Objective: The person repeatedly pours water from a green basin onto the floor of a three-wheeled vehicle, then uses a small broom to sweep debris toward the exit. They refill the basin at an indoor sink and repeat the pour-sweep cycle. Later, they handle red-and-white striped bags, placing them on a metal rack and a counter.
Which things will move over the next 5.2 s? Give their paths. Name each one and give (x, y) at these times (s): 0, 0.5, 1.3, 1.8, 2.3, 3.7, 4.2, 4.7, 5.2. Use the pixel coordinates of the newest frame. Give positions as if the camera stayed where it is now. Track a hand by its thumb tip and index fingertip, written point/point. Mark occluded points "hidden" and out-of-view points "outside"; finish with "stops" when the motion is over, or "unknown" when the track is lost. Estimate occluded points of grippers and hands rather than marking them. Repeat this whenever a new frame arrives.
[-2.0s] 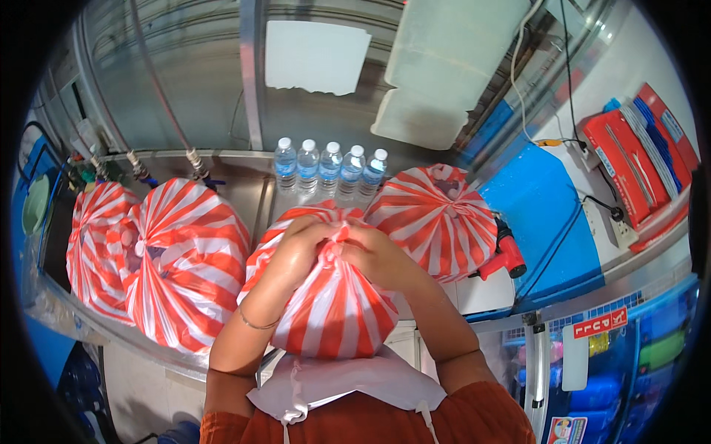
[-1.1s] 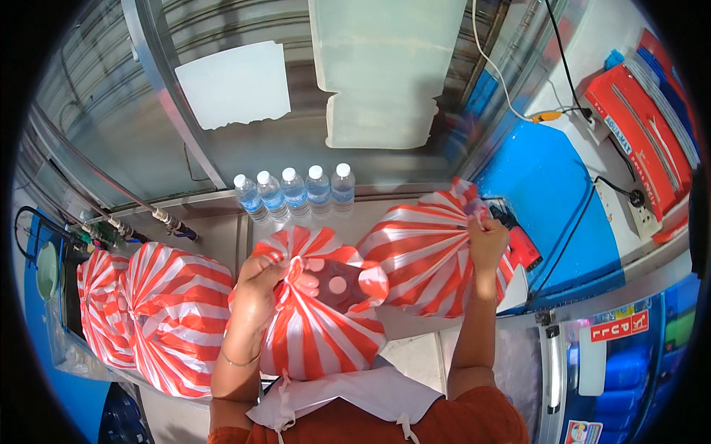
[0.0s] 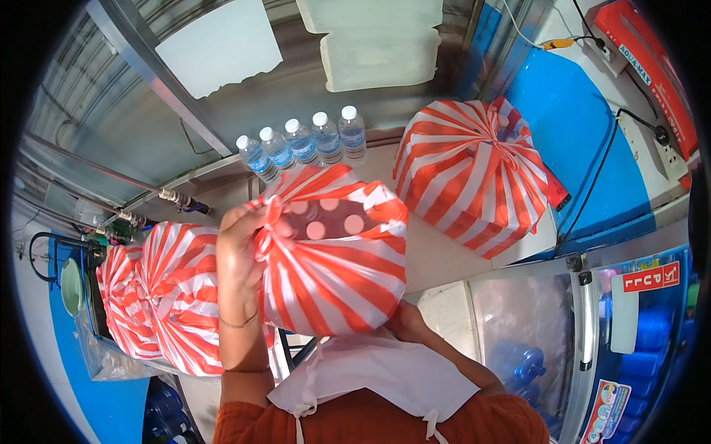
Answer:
red-and-white striped bag of bottles: (331, 253) (331, 225) (335, 234) (335, 234) (335, 234) (335, 234) (335, 234) hidden hidden
metal-framed glass door with PULL sign: (617, 331) (617, 331) (606, 396) hidden hidden outside outside outside hidden
left hand: (262, 204)/(282, 203) (265, 184)/(282, 173) (433, 378)/(456, 365) outside outside outside outside outside outside
right hand: (392, 295)/(378, 293) (441, 235)/(442, 234) (563, 299)/(565, 303) (444, 422)/(448, 419) outside unknown

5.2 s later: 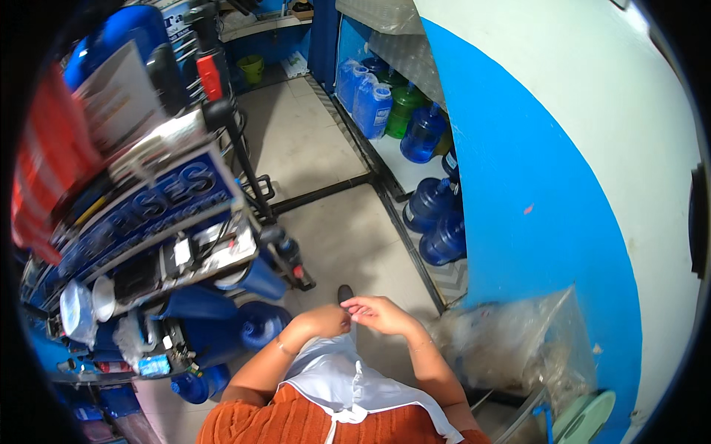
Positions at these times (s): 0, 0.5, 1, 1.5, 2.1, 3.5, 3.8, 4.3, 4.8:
left hand: (350, 326)/(348, 322) (382, 181)/(381, 183) (299, 132)/(296, 136) (274, 77)/(270, 79) (251, 59)/(247, 62) (149, 91)/(147, 94) (138, 111)/(138, 115) (136, 116)/(138, 118) (138, 114)/(140, 112)
right hand: (356, 318)/(347, 305) (446, 205)/(445, 200) (358, 81)/(353, 77) (321, 54)/(317, 52) (273, 27)/(269, 26) (148, 94)/(148, 97) (141, 113)/(143, 113) stops

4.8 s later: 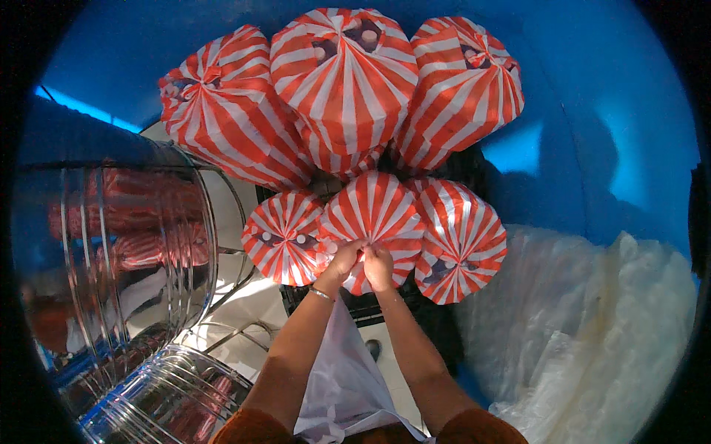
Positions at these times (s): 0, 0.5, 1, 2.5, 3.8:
red-and-white striped bag of bottles: (371, 230) (355, 329) outside outside outside
left hand: (364, 239)/(370, 247) (365, 374)/(355, 386) outside outside outside
right hand: (366, 244)/(366, 249) (366, 385)/(362, 386) outside outside outside

